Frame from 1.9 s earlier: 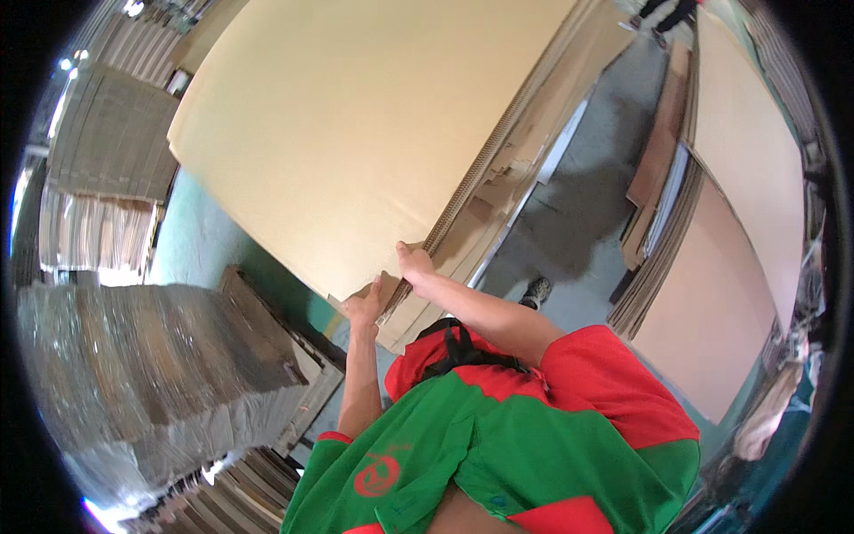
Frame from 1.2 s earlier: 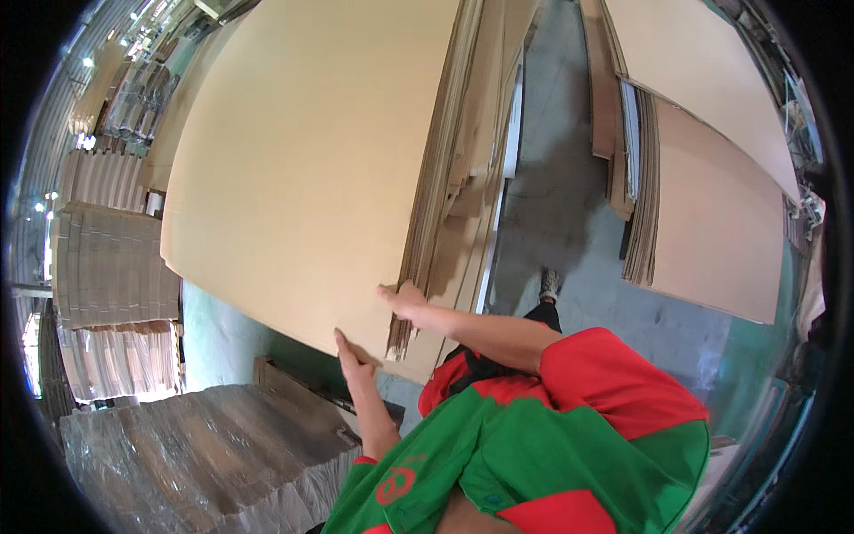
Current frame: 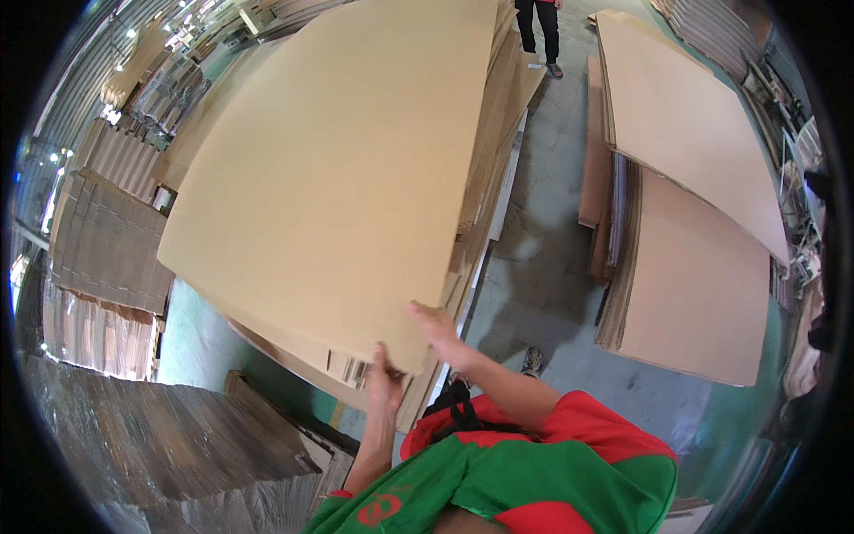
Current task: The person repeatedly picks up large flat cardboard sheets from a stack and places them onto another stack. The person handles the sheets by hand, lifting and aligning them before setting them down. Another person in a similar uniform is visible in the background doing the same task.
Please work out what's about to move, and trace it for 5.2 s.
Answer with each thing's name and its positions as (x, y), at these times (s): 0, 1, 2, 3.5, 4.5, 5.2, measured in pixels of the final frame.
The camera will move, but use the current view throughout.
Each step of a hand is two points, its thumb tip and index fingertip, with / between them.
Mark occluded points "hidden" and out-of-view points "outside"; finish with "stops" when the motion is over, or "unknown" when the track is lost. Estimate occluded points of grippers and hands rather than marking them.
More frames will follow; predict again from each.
bundle of large cardboard sheets: (354, 147) (508, 131) (529, 139) outside (699, 204) (706, 174)
left hand: (376, 347)/(385, 342) (392, 353)/(407, 351) (350, 340)/(362, 326) unknown
right hand: (410, 303)/(404, 311) (605, 347)/(600, 356) (703, 331)/(695, 349) (638, 301)/(616, 293) (597, 276)/(591, 279) (653, 409)/(648, 411)

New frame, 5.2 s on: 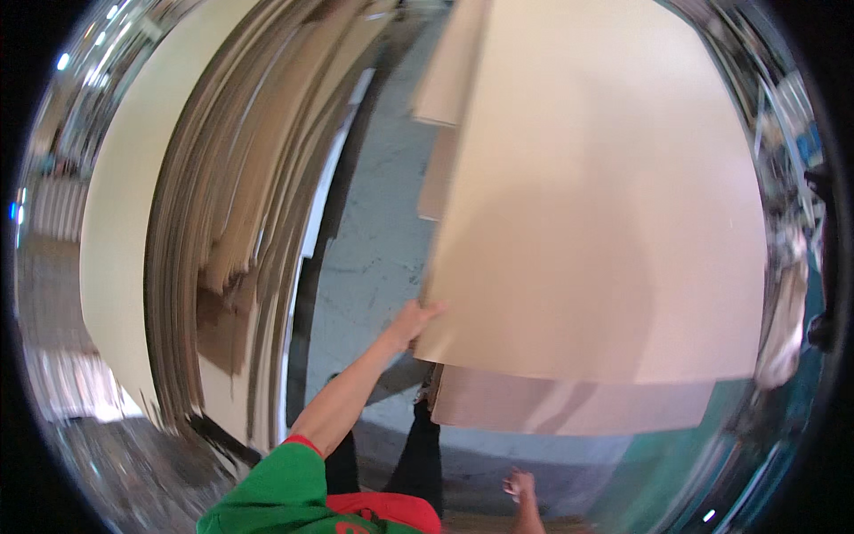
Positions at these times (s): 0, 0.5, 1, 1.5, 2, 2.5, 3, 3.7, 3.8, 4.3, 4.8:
bundle of large cardboard sheets: (600, 147) (595, 125) (597, 109) (549, 87) stops
bundle of large notched cardboard sheets: (127, 174) (127, 174) (127, 174) (127, 174) (127, 174) (120, 273) (121, 269) (124, 268) (127, 268) (123, 243) (136, 247)
left hand: (441, 307)/(444, 309) (446, 294)/(441, 291) (430, 256)/(434, 268) (337, 354)/(338, 355) (181, 394)/(165, 398) (152, 395)/(163, 400) (160, 395)/(174, 407) (148, 393)/(157, 409) (151, 389)/(158, 402) (147, 390)/(156, 400) (150, 381)/(158, 391)
right hand: (512, 470)/(510, 467) (572, 371)/(550, 356) (560, 315)/(551, 299) (504, 384)/(498, 395) (346, 377)/(354, 383) (280, 385)/(293, 390) (302, 396)/(315, 397) (212, 377)/(226, 375) (172, 341)/(189, 339) (161, 326)/(168, 325) (165, 313)/(176, 310)

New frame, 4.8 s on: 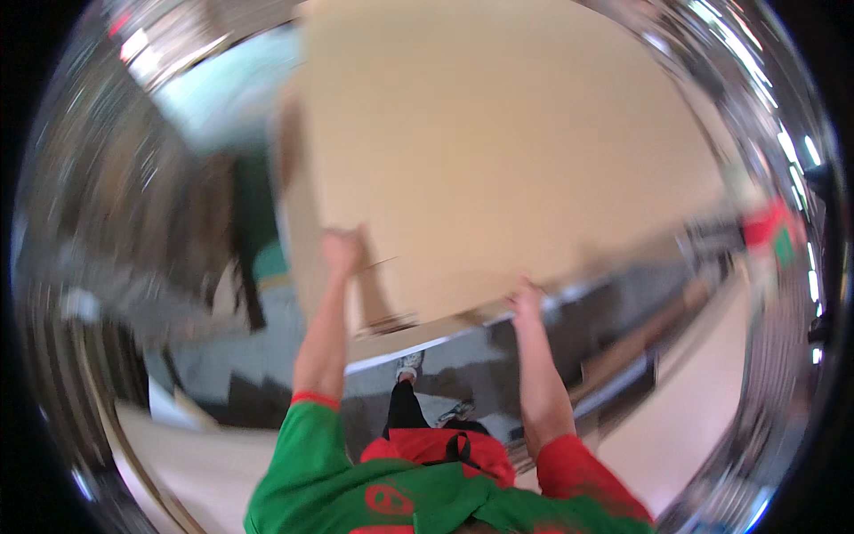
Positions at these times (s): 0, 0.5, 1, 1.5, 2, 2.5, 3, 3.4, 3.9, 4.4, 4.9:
bundle of large notched cardboard sheets: (507, 140) (504, 145) (514, 166) (533, 159) (602, 210) (621, 227) (618, 241) (613, 273) (601, 261) (652, 280) (704, 261)
left hand: (363, 231)/(343, 240) (371, 223)/(352, 231) (356, 208)/(340, 232) (355, 217)/(352, 229) (507, 370)/(503, 363) (444, 313)/(440, 311) (444, 340)/(439, 332) (447, 389)/(451, 384) (444, 345)/(444, 331) (456, 317)/(456, 298) (760, 469)/(759, 439)
right hand: (522, 273)/(518, 275) (531, 321)/(525, 333) (525, 429)/(526, 438) (521, 399)/(515, 407) (594, 395)/(585, 388) (591, 418)/(585, 412) (584, 444)/(575, 438) (575, 488)/(569, 483) (556, 492)/(570, 493) (586, 511)/(573, 507) (571, 474)/(554, 470)

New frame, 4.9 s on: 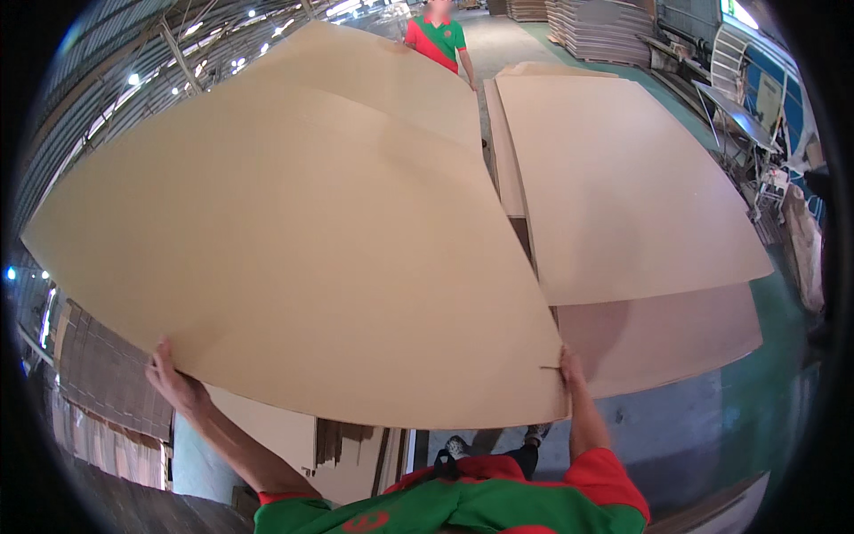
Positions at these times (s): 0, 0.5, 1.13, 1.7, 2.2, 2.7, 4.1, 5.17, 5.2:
bundle of large notched cardboard sheets: (320, 214) (337, 118) (642, 158) (629, 199) (614, 180) (600, 166) (579, 170) stops
bundle of large cardboard sheets: (267, 427) (267, 427) (267, 427) (267, 427) (267, 427) (267, 427) (186, 382) (244, 316) (244, 314)
left hand: (160, 339)/(167, 335) (111, 169)/(145, 108) (521, 228)/(536, 240) (537, 257)/(527, 269) (525, 261)/(523, 267) (537, 270)/(522, 277) (303, 446)/(290, 466) (281, 451)/(298, 459) (280, 450)/(298, 460)
right hand: (564, 344)/(559, 359) (479, 333)/(463, 338) (523, 291)/(515, 303) (603, 377)/(594, 388) (626, 298)/(615, 307) (626, 310)/(619, 319) (439, 388)/(450, 390) (471, 395)/(480, 397) (471, 395)/(480, 397)

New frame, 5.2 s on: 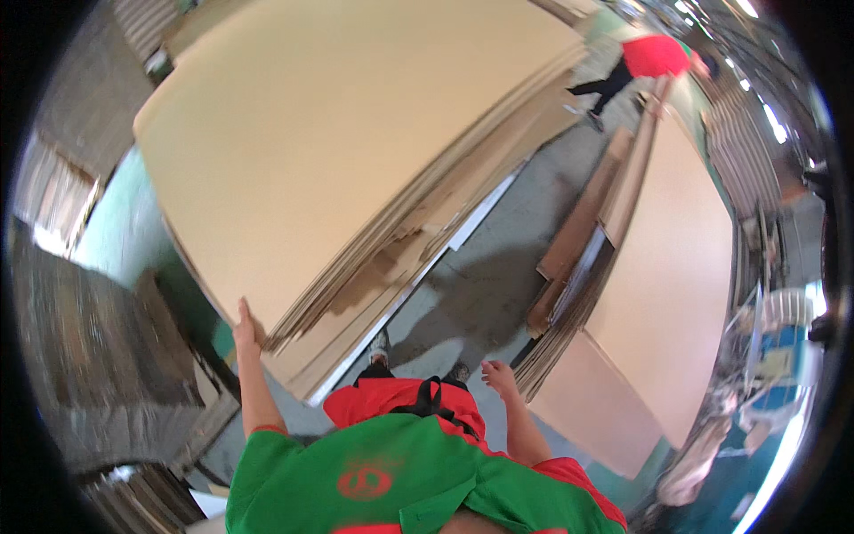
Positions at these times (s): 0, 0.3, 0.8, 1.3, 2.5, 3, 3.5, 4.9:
bundle of large cardboard sheets: (347, 127) (485, 141) (490, 147) (436, 133) (593, 252) (496, 164) (515, 164) (668, 50)
left hand: (242, 299)/(254, 315) (315, 311)/(329, 318) (477, 345)/(475, 350) (376, 314)/(383, 315) (384, 349)/(391, 346) (311, 313)/(323, 302) (327, 309)/(343, 295) unknown
right hand: (483, 362)/(484, 365) (481, 358)/(475, 362) (535, 307)/(521, 310) (530, 310)/(529, 318) (479, 384)/(478, 372) (591, 387)/(575, 397) (615, 418)/(601, 425) (508, 352)/(482, 328)

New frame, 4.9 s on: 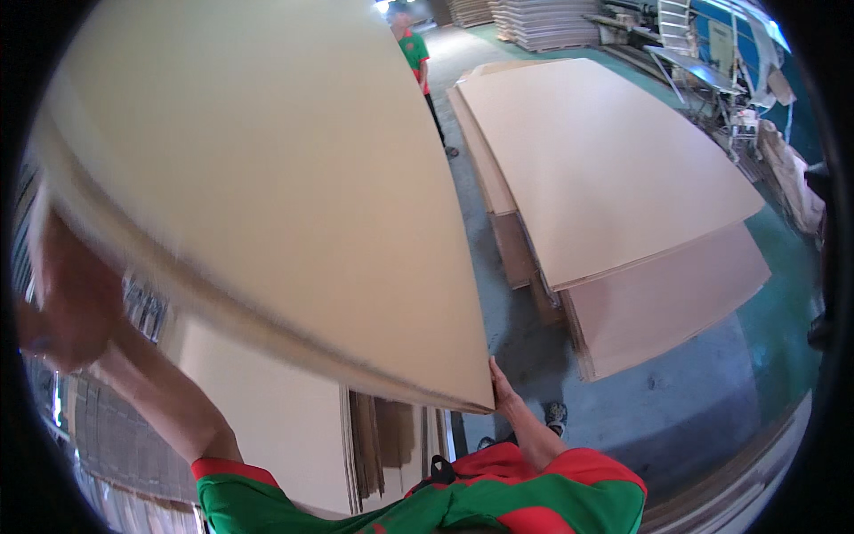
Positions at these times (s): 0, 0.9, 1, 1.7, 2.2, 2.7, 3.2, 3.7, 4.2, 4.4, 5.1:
bundle of large notched cardboard sheets: (594, 154) (594, 154) (594, 154) (587, 180) (577, 176) (578, 169) hidden hidden hidden hidden hidden
bundle of large cardboard sheets: (274, 167) (597, 164) (598, 166) (606, 159) (598, 157) (595, 160) (595, 164) (587, 167) (574, 158) (572, 158) (556, 134)
right hand: (495, 356)/(468, 364) (549, 264)/(546, 273) (541, 267)/(539, 277) (646, 242)/(650, 258) (650, 234)/(647, 250) (634, 238)/(629, 260) (613, 248)/(605, 269) (624, 266)/(619, 287) (631, 249)/(633, 269) (627, 254)/(628, 275) (627, 250)/(614, 252)

